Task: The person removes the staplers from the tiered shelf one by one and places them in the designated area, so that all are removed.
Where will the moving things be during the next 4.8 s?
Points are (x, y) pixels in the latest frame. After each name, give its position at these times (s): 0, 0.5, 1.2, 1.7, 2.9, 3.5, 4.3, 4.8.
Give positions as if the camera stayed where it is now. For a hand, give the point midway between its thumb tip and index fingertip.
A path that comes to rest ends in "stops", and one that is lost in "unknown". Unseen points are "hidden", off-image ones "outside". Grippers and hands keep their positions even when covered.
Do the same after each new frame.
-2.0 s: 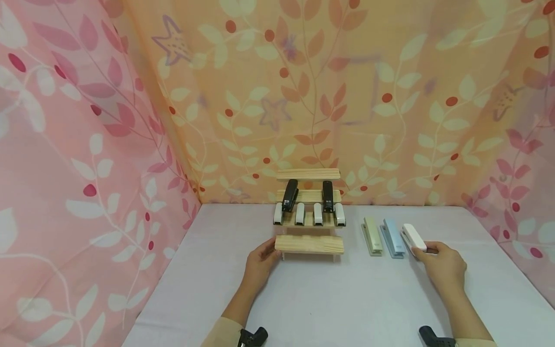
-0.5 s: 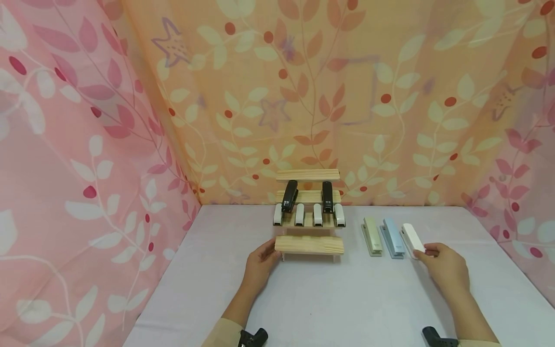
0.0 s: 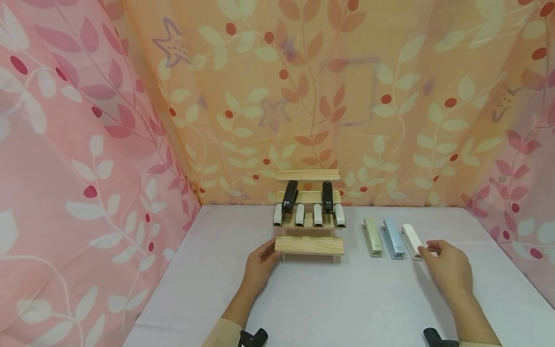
right hand: (426, 248) (422, 241) (393, 222) (367, 214) (330, 205) (325, 206) (328, 204) (336, 201)

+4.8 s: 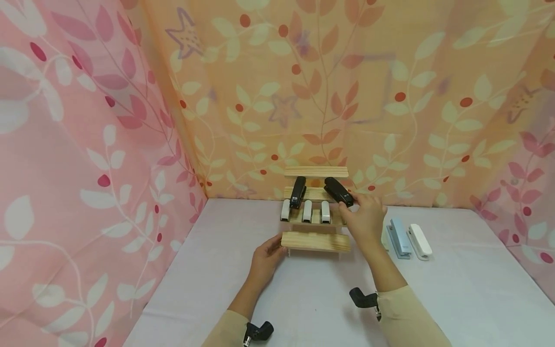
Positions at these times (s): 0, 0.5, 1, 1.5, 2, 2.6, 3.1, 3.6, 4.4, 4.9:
black stapler: (339, 192) (352, 193) (369, 197) (394, 210) (412, 215) (436, 215) (444, 223) (446, 232) (449, 241) (444, 242)
right hand: (345, 198) (362, 202) (381, 208) (407, 222) (425, 227) (450, 228) (456, 235) (457, 243) (456, 250) (451, 253)

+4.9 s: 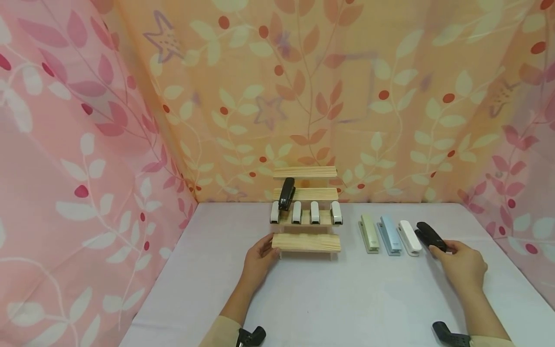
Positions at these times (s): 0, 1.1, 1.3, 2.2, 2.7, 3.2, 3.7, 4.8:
right hand: (440, 248) (439, 248) (444, 244) (394, 210) (343, 194) (307, 194) (291, 197) (281, 200)

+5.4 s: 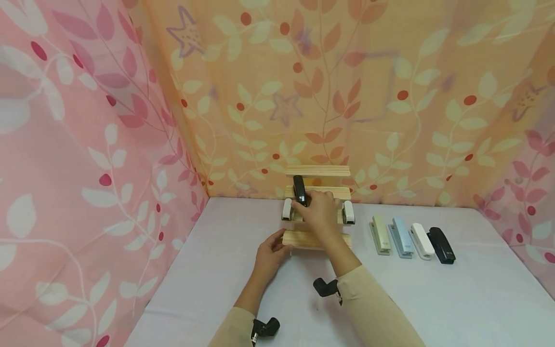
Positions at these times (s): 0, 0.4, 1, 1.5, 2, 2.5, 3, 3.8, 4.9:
black stapler: (300, 190) (303, 189) (306, 188) (322, 190) (356, 196) (393, 206) (420, 209) (459, 216) (469, 242)
right hand: (296, 199) (304, 195) (310, 192) (328, 197) (367, 206) (405, 218) (435, 219) (473, 226) (480, 250)

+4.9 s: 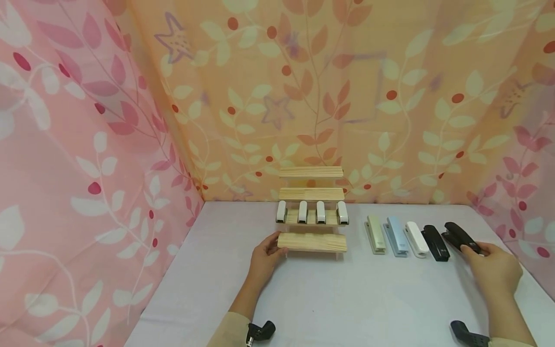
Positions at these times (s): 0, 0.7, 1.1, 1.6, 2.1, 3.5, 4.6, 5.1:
right hand: (474, 247) (467, 255) (466, 257) (466, 256) (473, 242) (366, 217) (342, 221) (345, 221)

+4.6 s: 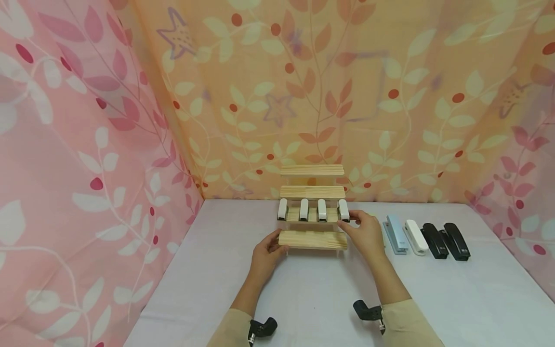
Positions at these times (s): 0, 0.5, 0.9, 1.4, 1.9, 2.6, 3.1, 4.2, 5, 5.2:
small white stapler: (343, 211) (346, 211) (360, 212) (377, 222) (390, 236) (392, 250) (387, 256) (386, 262) stops
right hand: (343, 219) (346, 219) (360, 222) (379, 232) (392, 247) (393, 260) (389, 266) (387, 273) (390, 265) (384, 258)

